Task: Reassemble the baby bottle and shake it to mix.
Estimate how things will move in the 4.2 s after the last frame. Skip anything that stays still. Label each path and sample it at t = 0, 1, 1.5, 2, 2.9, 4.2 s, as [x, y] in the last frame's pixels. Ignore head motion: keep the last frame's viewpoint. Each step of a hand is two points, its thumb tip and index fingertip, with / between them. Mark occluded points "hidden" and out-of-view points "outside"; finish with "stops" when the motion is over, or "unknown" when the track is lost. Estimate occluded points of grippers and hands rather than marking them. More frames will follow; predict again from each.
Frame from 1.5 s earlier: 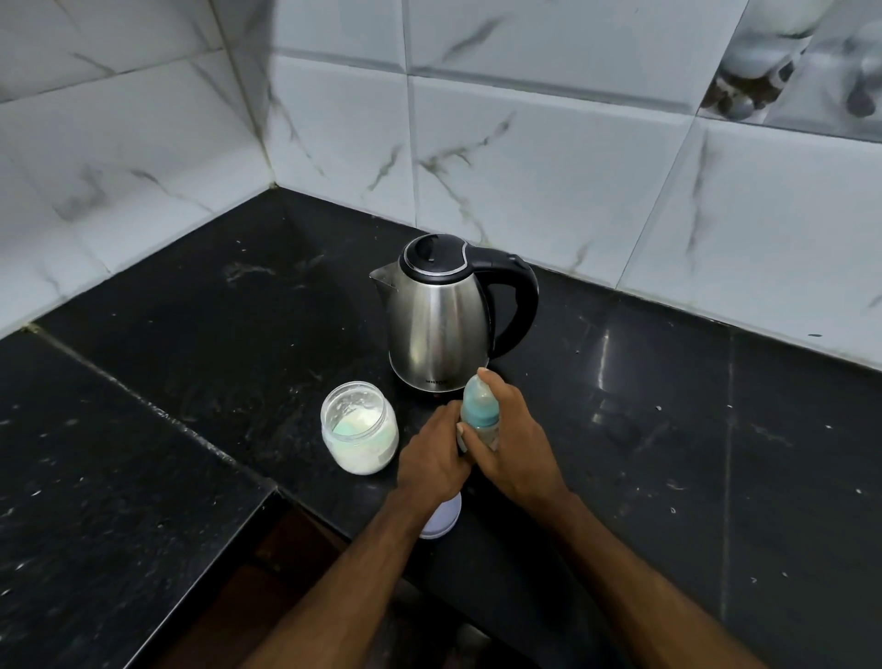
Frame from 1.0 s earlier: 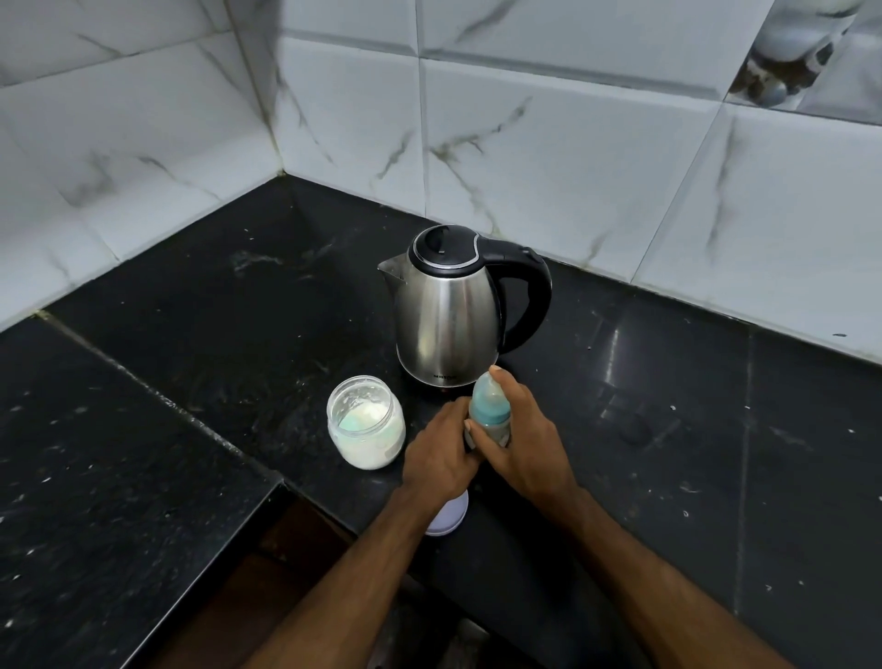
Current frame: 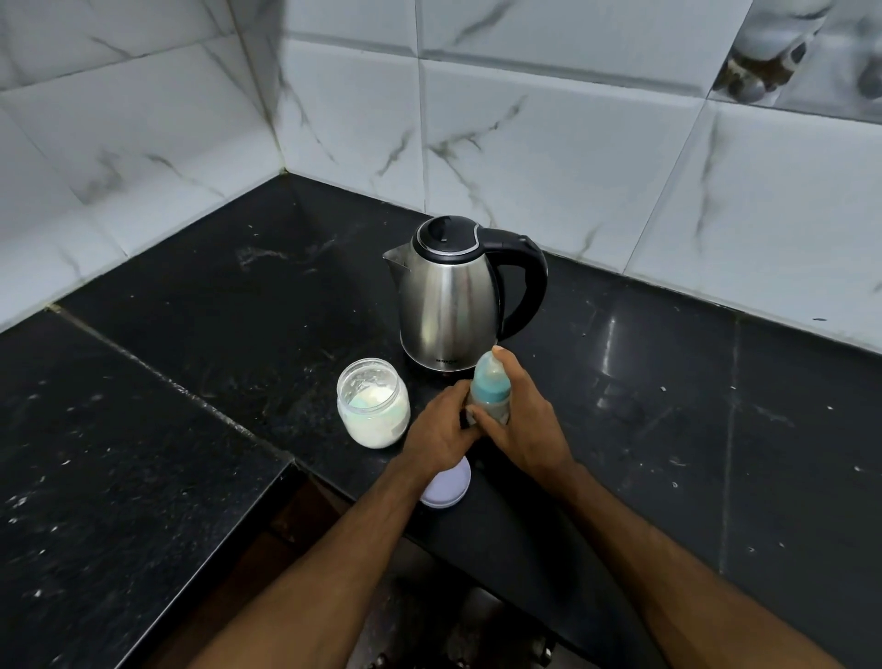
baby bottle with teal collar and clear cap: [489, 393] [495, 409] [519, 382] [498, 404] [504, 402] [524, 376]
left hand: [490, 425]/[483, 390] [444, 433]/[451, 420] stops
right hand: [469, 409]/[496, 344] [492, 404]/[521, 346] [522, 371]/[558, 338] [494, 397]/[527, 343] [505, 397]/[531, 334] [523, 378]/[558, 313]

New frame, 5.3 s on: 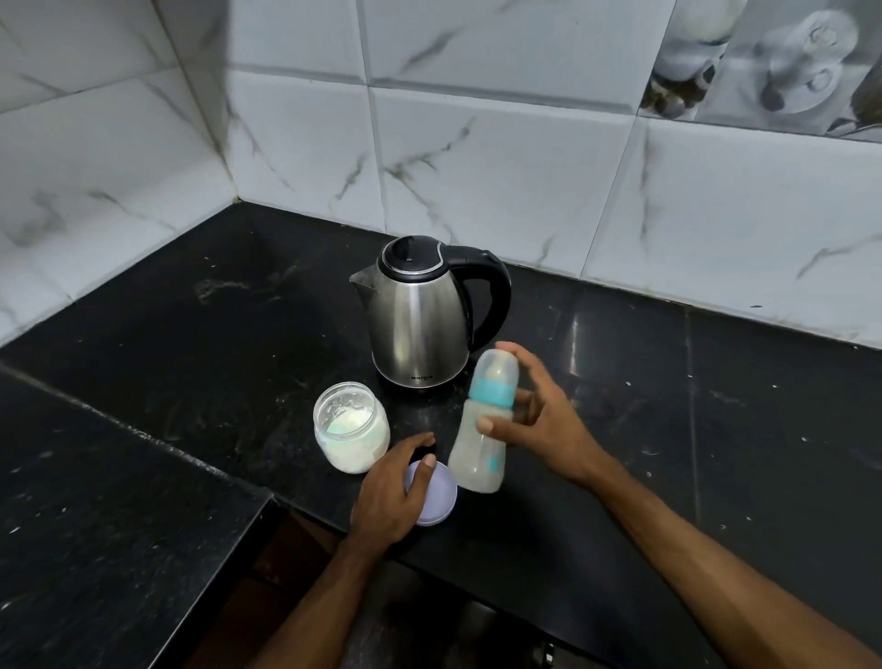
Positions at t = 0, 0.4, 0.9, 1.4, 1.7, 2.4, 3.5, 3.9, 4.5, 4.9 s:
baby bottle with teal collar and clear cap: [485, 421] [500, 400] [504, 394] [499, 395] [489, 417] [498, 401] [521, 381] [537, 367] [495, 411] [495, 409]
right hand: [482, 428]/[497, 349] [499, 400]/[525, 334] [499, 394]/[531, 332] [499, 393]/[525, 330] [488, 419]/[505, 346] [498, 398]/[523, 333] [519, 373]/[554, 324] [540, 359]/[573, 317] [492, 413]/[515, 345] [495, 407]/[517, 341]

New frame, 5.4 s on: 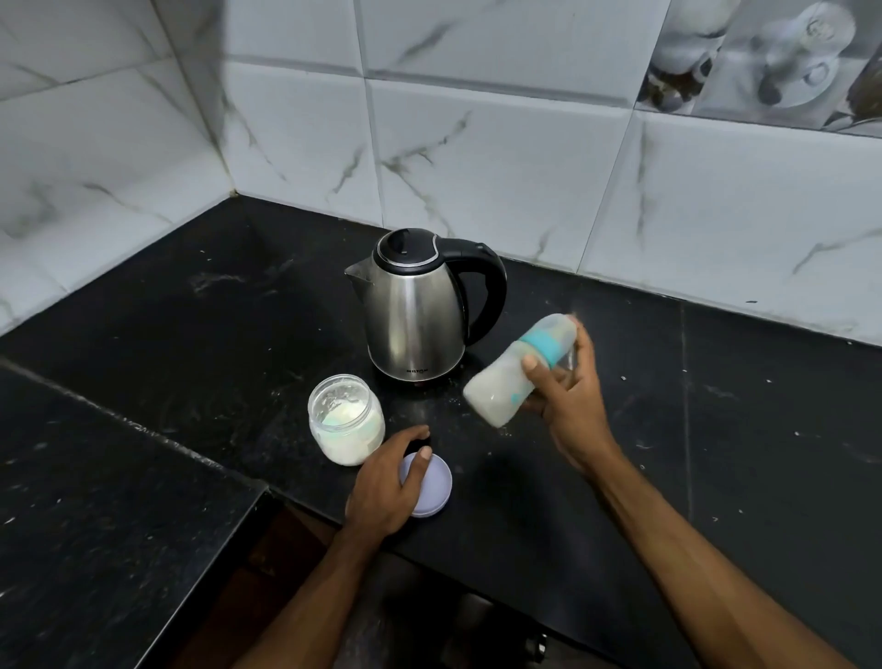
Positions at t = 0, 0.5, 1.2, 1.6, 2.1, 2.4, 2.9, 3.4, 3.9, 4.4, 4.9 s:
baby bottle with teal collar and clear cap: [520, 370] [481, 423] [482, 414] [487, 415] [539, 362] [517, 380] [487, 401] [499, 383] [519, 361] [502, 381] [539, 358]
right hand: [519, 368]/[551, 321] [478, 426]/[496, 354] [479, 421]/[497, 346] [485, 421]/[501, 347] [539, 356]/[572, 320] [517, 372]/[549, 329] [486, 392]/[512, 334] [497, 377]/[530, 321] [519, 355]/[556, 313] [499, 389]/[528, 318] [540, 353]/[570, 322]

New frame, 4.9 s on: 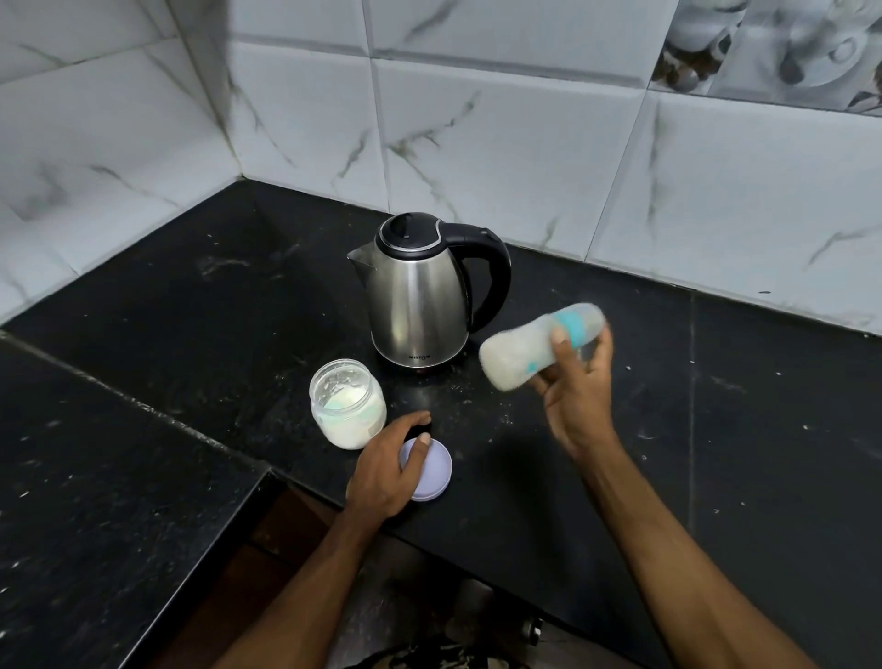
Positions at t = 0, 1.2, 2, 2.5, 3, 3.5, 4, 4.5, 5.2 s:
baby bottle with teal collar and clear cap: [542, 346] [472, 409] [492, 377] [489, 384] [478, 401] [503, 364] [477, 403] [515, 353] [516, 358]
right hand: [542, 340]/[574, 310] [471, 406]/[495, 341] [489, 375]/[524, 319] [494, 377]/[524, 329] [476, 399]/[507, 339] [507, 360]/[539, 317] [474, 399]/[500, 334] [512, 349]/[546, 306] [521, 355]/[551, 313]

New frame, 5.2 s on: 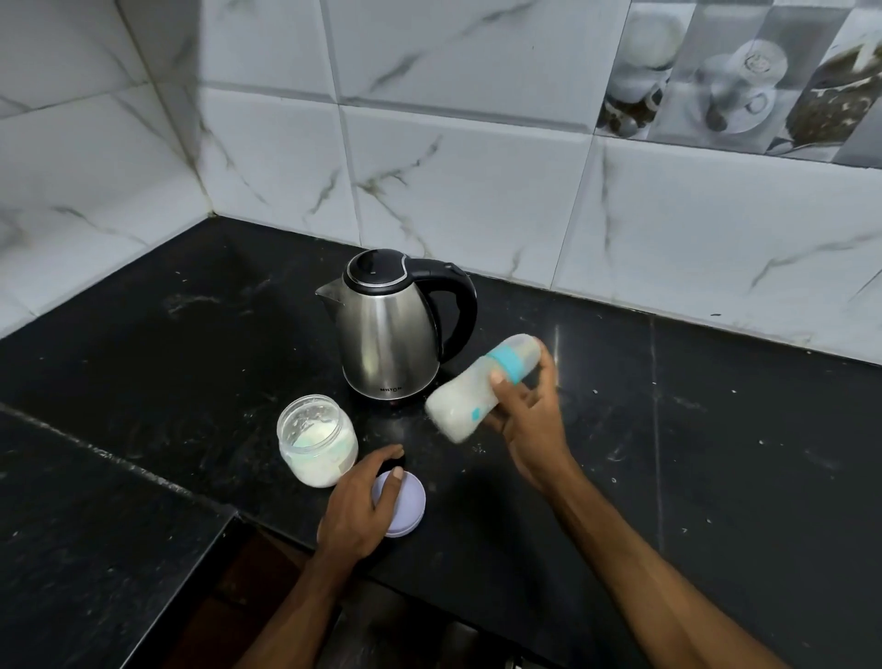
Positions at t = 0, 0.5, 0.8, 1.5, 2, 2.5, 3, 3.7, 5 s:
baby bottle with teal collar and clear cap: [482, 388] [440, 448] [444, 439] [443, 446] [484, 383] [443, 436] [475, 384] [461, 403] [444, 399]
right hand: [485, 384]/[515, 342] [440, 447]/[453, 377] [443, 434]/[463, 368] [444, 447]/[458, 378] [489, 376]/[515, 337] [445, 436]/[462, 368] [479, 383]/[508, 341] [468, 404]/[494, 345] [431, 423]/[463, 350]

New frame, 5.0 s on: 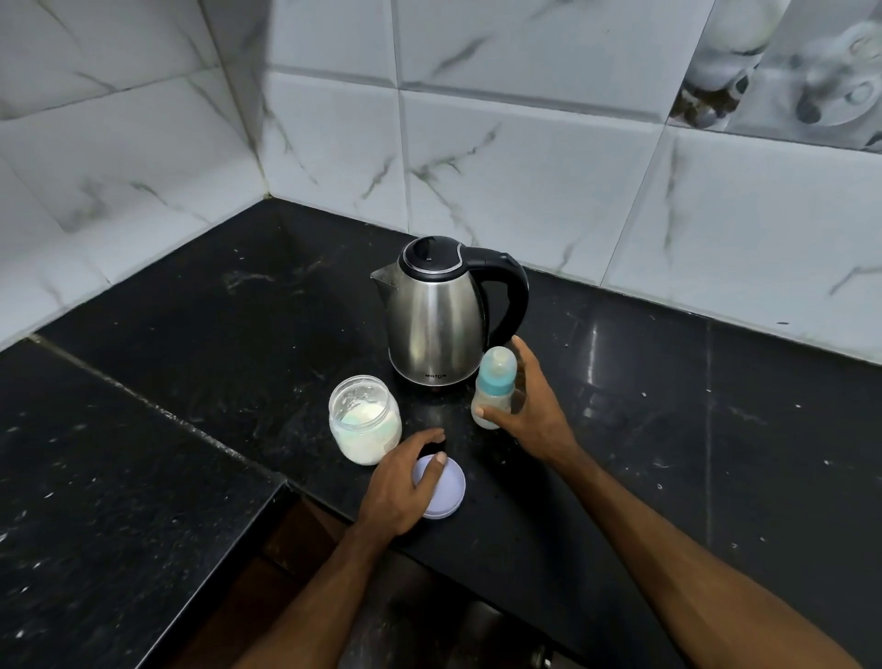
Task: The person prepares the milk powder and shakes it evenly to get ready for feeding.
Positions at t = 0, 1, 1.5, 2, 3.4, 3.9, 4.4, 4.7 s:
left hand: [443, 450]/[441, 431] outside unknown
right hand: [475, 412]/[511, 342] outside outside outside unknown

